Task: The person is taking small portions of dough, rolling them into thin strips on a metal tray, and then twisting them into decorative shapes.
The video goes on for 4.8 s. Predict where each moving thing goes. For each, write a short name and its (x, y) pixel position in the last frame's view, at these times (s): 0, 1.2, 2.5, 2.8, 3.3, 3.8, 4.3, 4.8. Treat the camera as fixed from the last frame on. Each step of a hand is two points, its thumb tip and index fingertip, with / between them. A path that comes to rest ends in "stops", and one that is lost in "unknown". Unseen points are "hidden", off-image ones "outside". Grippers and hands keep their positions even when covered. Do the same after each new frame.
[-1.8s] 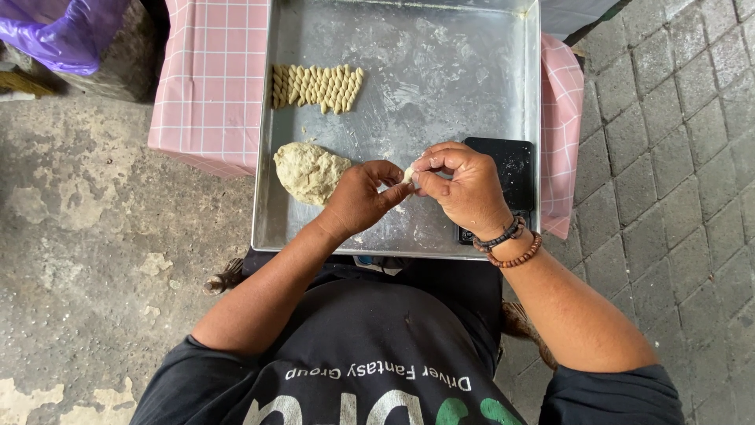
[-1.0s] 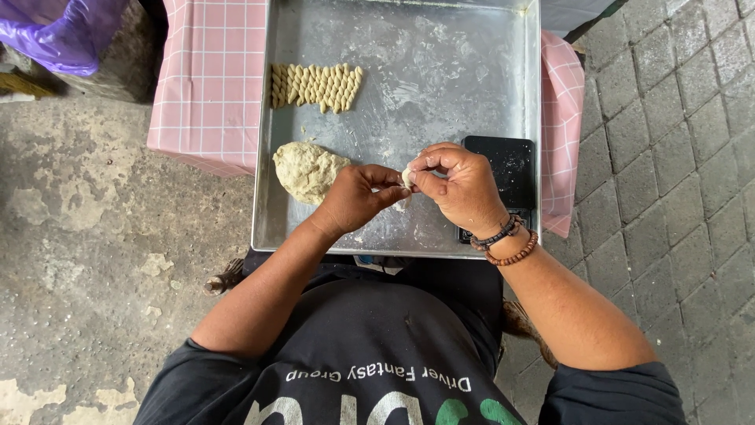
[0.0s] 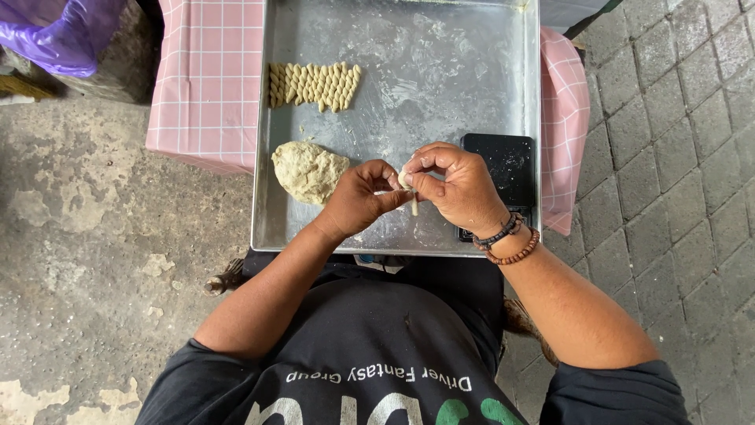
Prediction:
twisted dough strip: (408, 185) (399, 187) (402, 175) (401, 170) (398, 159) (382, 120) (359, 80) (359, 78)
left hand: (416, 196)/(402, 188) (413, 209)/(407, 193) (404, 188)/(400, 175) (395, 181)/(393, 171) (384, 176)/(384, 166) (366, 138)/(365, 146) (347, 117)/(352, 122) (351, 112)/(353, 114)
right hand: (409, 173)/(413, 171) (401, 179)/(403, 174) (409, 164)/(409, 160) (417, 154)/(415, 153) (417, 136)/(415, 148) (389, 93)/(397, 110) (355, 60)/(362, 65) (366, 64)/(360, 59)

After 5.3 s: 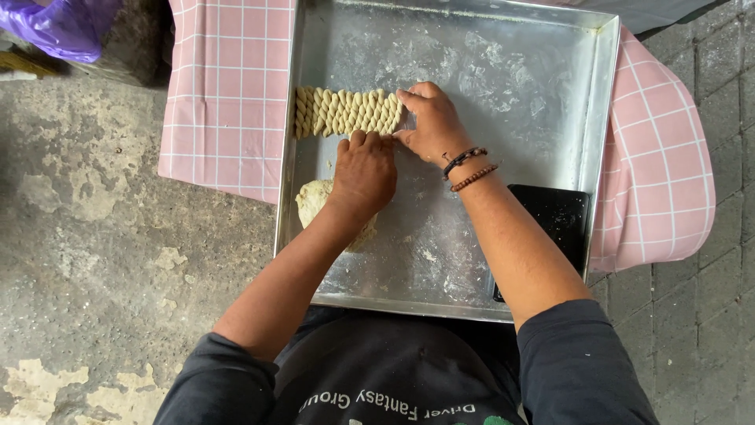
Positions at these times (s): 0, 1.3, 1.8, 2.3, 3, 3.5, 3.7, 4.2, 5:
small dough piece: hidden hidden hidden hidden hidden (359, 254) (362, 258) (353, 205) (340, 187)
left hand: (386, 158)/(384, 150) (294, 189)/(297, 170) (292, 184)/(292, 165) (294, 184)/(293, 166) (295, 187)/(293, 169) (293, 186)/(292, 170) (291, 187)/(291, 170) stops
right hand: (399, 133)/(401, 93) (355, 250)/(359, 240) (348, 239)/(351, 228) (347, 247)/(349, 240) (353, 253)/(352, 244) (369, 258)/(356, 250) (374, 263)/(358, 253) (352, 211)/(350, 199) (328, 194)/(327, 181)

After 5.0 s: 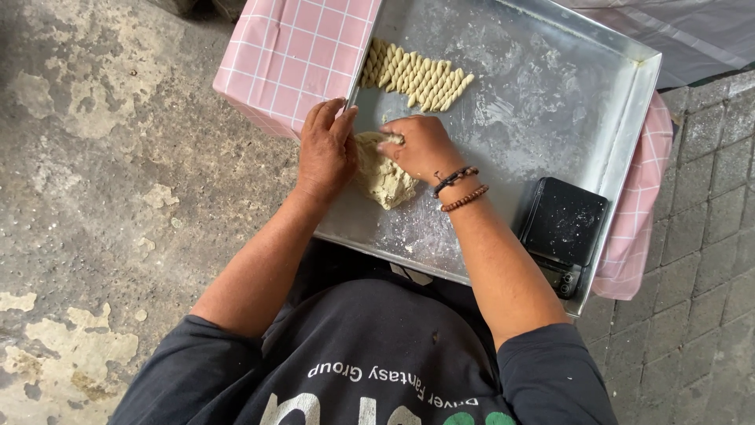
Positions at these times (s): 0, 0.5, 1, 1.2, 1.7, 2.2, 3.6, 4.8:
small dough piece: (394, 139) (398, 142) (405, 140) (412, 137) hidden hidden (392, 144) (407, 137)
left hand: (346, 125)/(354, 111) (347, 125)/(357, 112) (356, 135)/(362, 125) (351, 131)/(357, 120) (331, 121)/(339, 105) (332, 122)/(340, 108) (341, 123)/(360, 112) (351, 132)/(361, 117)
right hand: (381, 143)/(382, 131) (392, 150)/(388, 134) (400, 149)/(397, 139) (409, 141)/(405, 134) (360, 151)/(363, 140) (364, 156)/(364, 149) (392, 154)/(386, 144) (412, 156)/(401, 138)

